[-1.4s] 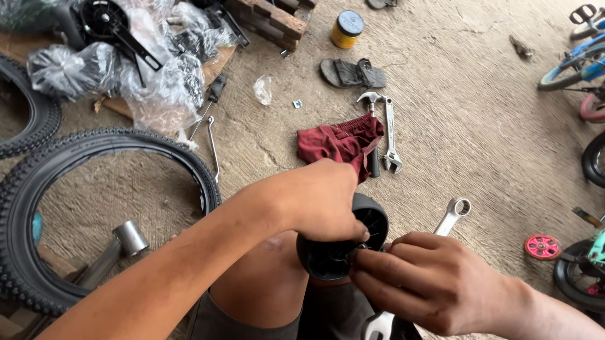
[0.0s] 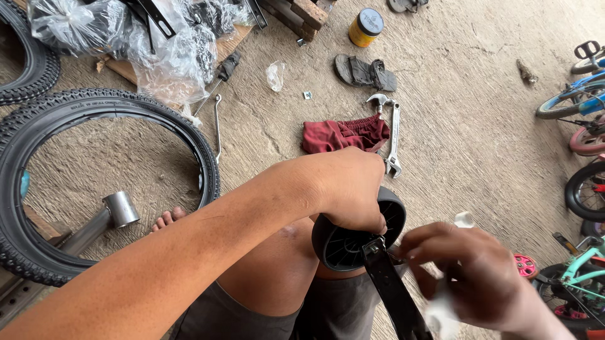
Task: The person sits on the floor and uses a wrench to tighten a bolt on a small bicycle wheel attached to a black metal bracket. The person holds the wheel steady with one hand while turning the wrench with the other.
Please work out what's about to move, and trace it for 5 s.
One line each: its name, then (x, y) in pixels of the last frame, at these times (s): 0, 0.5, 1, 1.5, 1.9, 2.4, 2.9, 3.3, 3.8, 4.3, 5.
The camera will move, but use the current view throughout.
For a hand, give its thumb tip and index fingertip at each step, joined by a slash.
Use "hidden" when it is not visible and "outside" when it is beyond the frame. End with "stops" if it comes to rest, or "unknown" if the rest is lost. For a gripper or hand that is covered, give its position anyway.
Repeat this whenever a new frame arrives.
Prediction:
silver combination wrench: (452, 274) (450, 263) (455, 272) (438, 264) (445, 257) (464, 263) (463, 265) (446, 270) (446, 265) (453, 280) (457, 271)
left hand: (377, 231)/(348, 208) (383, 233)/(351, 214) (380, 236)/(354, 210) (376, 231)/(358, 203) (374, 226)/(359, 207) (371, 228)/(359, 205) (368, 228)/(355, 212) (368, 234)/(355, 215) (368, 229)/(356, 215) (377, 232)/(361, 213) (373, 228)/(350, 205)
right hand: (420, 268)/(417, 255) (396, 269)/(380, 237) (399, 266)/(375, 241) (389, 268)/(381, 233) (392, 272)/(381, 235) (407, 261)/(381, 241) (400, 263)/(385, 247) (386, 273)/(369, 249) (388, 268)/(363, 250) (391, 291)/(380, 262) (418, 299)/(398, 260)

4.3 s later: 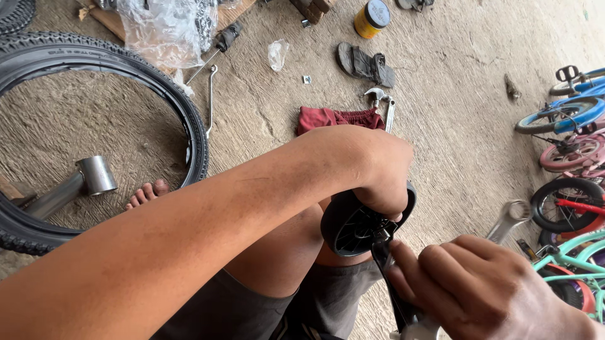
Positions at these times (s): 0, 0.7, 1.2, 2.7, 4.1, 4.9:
small black training wheel with metal bracket: (376, 238) (378, 232) (386, 230) (369, 252) (373, 245) (366, 241)
silver combination wrench: (471, 268) (466, 261) (488, 225) (445, 296) (427, 274) (422, 264)
left hand: (390, 217)/(371, 198) (387, 213)/(361, 188) (396, 210)/(364, 189) (368, 215)/(355, 205) (372, 210)/(359, 209) (370, 207)/(360, 206)
right hand: (403, 277)/(396, 247) (425, 286)/(406, 247) (447, 230)/(435, 204) (392, 257)/(396, 246) (397, 267)/(399, 247) (383, 253)/(388, 233)

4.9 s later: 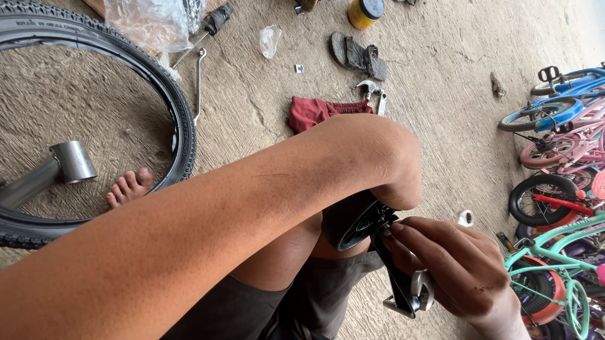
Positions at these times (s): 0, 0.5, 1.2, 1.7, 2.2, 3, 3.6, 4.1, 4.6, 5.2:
small black training wheel with metal bracket: (374, 232) (369, 232) (374, 241) (374, 242) (370, 240) (361, 238) (365, 236) (373, 220) (381, 219) (372, 200)
silver combination wrench: (441, 259) (436, 253) (450, 243) (460, 264) (448, 253) (433, 258) (423, 249) (427, 251) (435, 251) (428, 233)
left hand: (381, 195)/(367, 194) (373, 196)/(361, 194) (370, 197)/(361, 193) (368, 200)/(360, 196) (368, 201)/(361, 198) (363, 205)/(363, 193) (368, 226)/(339, 207) (355, 233)/(351, 176) (371, 218)/(369, 166) (359, 204)/(359, 144)
right hand: (395, 246)/(403, 224) (388, 242)/(396, 222) (446, 262)/(436, 233) (411, 273)/(402, 231) (382, 254)/(397, 233) (370, 256)/(376, 231) (379, 244)/(384, 223) (375, 239)/(391, 219) (385, 241)/(397, 220) (393, 233)/(385, 206)

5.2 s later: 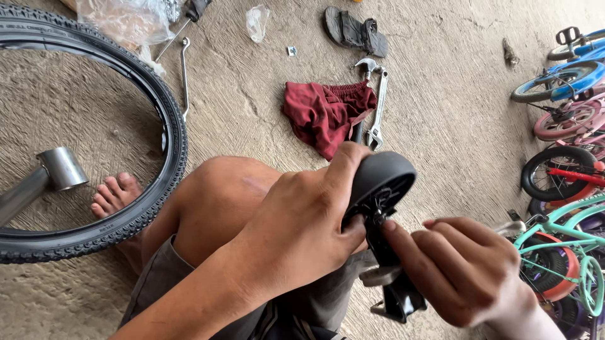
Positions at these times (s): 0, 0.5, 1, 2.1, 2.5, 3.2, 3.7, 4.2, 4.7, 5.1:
small black training wheel with metal bracket: (378, 217) (359, 222) (363, 225) (366, 224) (361, 213) (353, 205) (359, 214) (357, 206) (352, 202) (348, 215)
silver combination wrench: (444, 253) (443, 236) (434, 261) (460, 197) (456, 163) (406, 215) (462, 177) (450, 164) (394, 207) (434, 208)
left hand: (363, 220)/(361, 152) (341, 219)/(337, 156) (353, 231)/(347, 161) (350, 221)/(349, 154) (343, 212)/(345, 150) (338, 206)/(327, 142) (342, 209)/(338, 154) (344, 209)/(337, 146) (335, 201)/(332, 145) (331, 215)/(335, 154)
right hand: (403, 250)/(394, 223) (390, 249)/(400, 206) (390, 252)/(373, 228) (441, 217)/(412, 201) (436, 198)/(407, 192) (383, 221)/(384, 216) (405, 223)/(410, 203) (404, 212)/(389, 194) (368, 209)/(375, 213) (395, 230)/(404, 217)

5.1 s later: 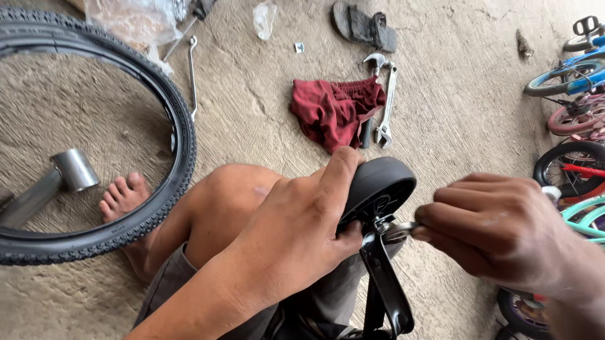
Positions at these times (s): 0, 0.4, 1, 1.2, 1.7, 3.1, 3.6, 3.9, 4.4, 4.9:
small black training wheel with metal bracket: (374, 225) (376, 223) (367, 234) (367, 235) (365, 233) (355, 233) (351, 244) (350, 243) (347, 260) (349, 250)
silver combination wrench: (463, 215) (474, 194) (462, 228) (474, 210) (431, 242) (432, 223) (445, 244) (445, 227) (439, 264) (376, 259)
left hand: (355, 223)/(360, 160) (359, 223)/(357, 162) (352, 234)/(351, 171) (349, 234)/(347, 171) (347, 238)/(346, 173) (340, 231)/(342, 165) (335, 245)/(337, 181) (335, 239)/(340, 173) (333, 258)/(340, 196) (331, 251)/(345, 188)
right hand: (421, 237)/(429, 223) (420, 233)/(420, 217) (417, 248)/(430, 237) (421, 247)/(419, 228) (412, 244)/(416, 240) (373, 244)/(396, 239) (399, 265)/(425, 262) (385, 263)/(410, 251) (403, 282)/(416, 274) (366, 236)/(374, 221)

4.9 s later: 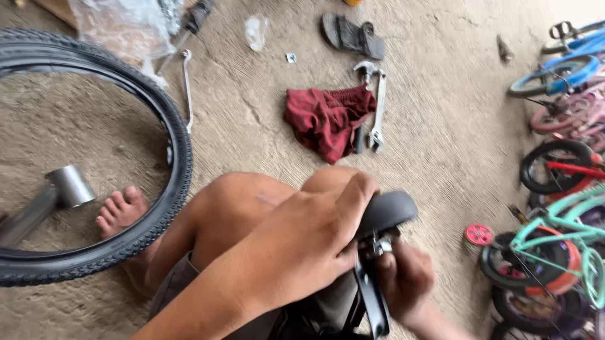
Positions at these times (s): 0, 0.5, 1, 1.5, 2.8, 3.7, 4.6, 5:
small black training wheel with metal bracket: (374, 244) (363, 251) (367, 250) (362, 250) (351, 258) (341, 254) (337, 260) (330, 272)
silver combination wrench: (392, 253) (445, 236) (410, 265) (382, 253) (446, 269) (430, 263) (361, 274) (419, 297)
left hand: (356, 246)/(368, 187) (352, 250)/(355, 194) (356, 253)/(361, 197) (346, 244)/(364, 187) (336, 257)/(345, 204) (333, 253)/(341, 200) (315, 234)/(324, 178) (324, 267)/(336, 217)
right hand: (382, 232)/(388, 218) (411, 269)/(410, 256) (405, 272)/(409, 269) (370, 235)/(377, 212) (392, 289)/(395, 275) (365, 278)/(388, 272) (331, 246)/(342, 242) (375, 310)/(389, 299)

